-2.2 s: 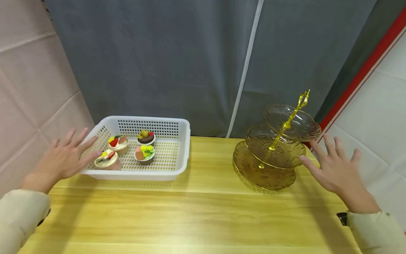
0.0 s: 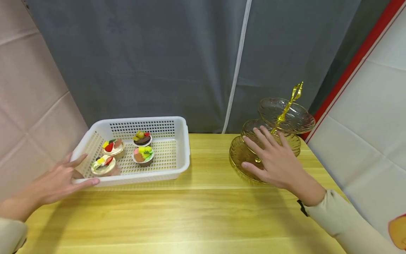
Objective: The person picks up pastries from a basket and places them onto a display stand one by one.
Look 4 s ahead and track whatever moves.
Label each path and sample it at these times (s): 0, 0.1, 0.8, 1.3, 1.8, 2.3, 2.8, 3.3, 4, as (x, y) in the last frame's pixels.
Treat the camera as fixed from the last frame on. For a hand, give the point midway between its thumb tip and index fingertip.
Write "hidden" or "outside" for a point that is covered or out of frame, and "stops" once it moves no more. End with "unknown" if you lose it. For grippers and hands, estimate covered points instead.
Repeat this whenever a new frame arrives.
white plastic basket: (134, 150) (135, 150) (135, 151) (137, 151) (138, 151) (138, 150) (144, 153) (146, 155) (147, 155)
left hand: (88, 173) (88, 176) (89, 184) (90, 185) (91, 185) (93, 185) (99, 189) (101, 191) (93, 186)
right hand: (244, 152) (240, 152) (210, 151) (188, 147) (172, 143) (158, 143) (154, 147) (150, 153) (148, 153)

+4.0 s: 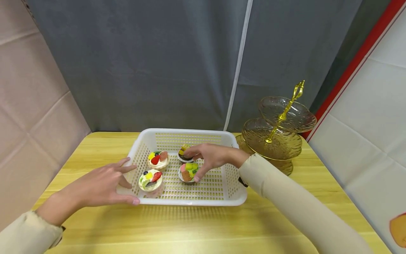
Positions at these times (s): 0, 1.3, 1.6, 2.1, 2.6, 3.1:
cupcake with green and yellow fruit topping: (189, 173) (186, 175) (185, 175) (182, 176) (178, 167) (186, 151)
right hand: (188, 168) (183, 176) (183, 178) (181, 180) (174, 171) (179, 157)

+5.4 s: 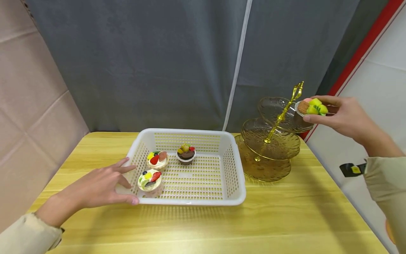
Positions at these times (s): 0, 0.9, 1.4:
cupcake with green and yellow fruit topping: (311, 110) (304, 111) (303, 113)
right hand: (311, 109) (310, 100) (305, 83)

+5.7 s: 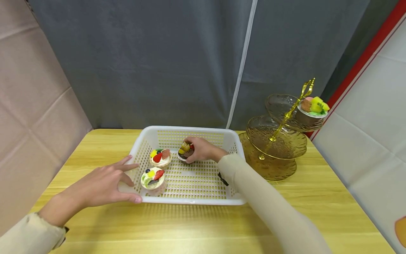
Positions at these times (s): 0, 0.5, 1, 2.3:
chocolate cupcake with fruit topping: (186, 152) (186, 152) (188, 137) (229, 127)
right hand: (184, 153) (183, 153) (184, 137) (225, 124)

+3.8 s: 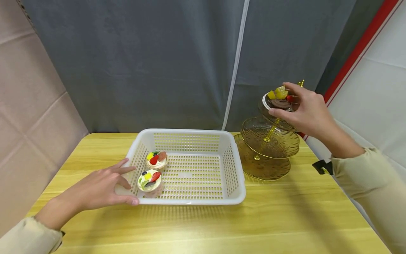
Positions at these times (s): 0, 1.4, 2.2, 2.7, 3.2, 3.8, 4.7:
right hand: (277, 98) (274, 108) (274, 101) (242, 109) (203, 141) (180, 156) (159, 179)

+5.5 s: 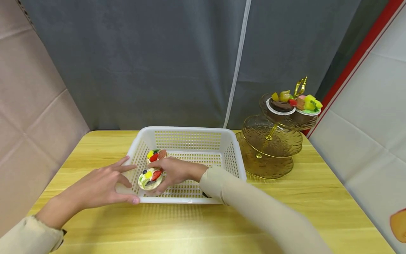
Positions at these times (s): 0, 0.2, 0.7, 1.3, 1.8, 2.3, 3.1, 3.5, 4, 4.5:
cream dessert cup with strawberry and blueberry: (151, 180) (151, 181) (150, 181) (153, 181) (157, 158) (179, 142) (219, 137) (237, 133) (253, 133) (266, 134)
right hand: (149, 183) (149, 184) (149, 185) (153, 185) (155, 161) (177, 143) (218, 136) (237, 132) (254, 131) (267, 133)

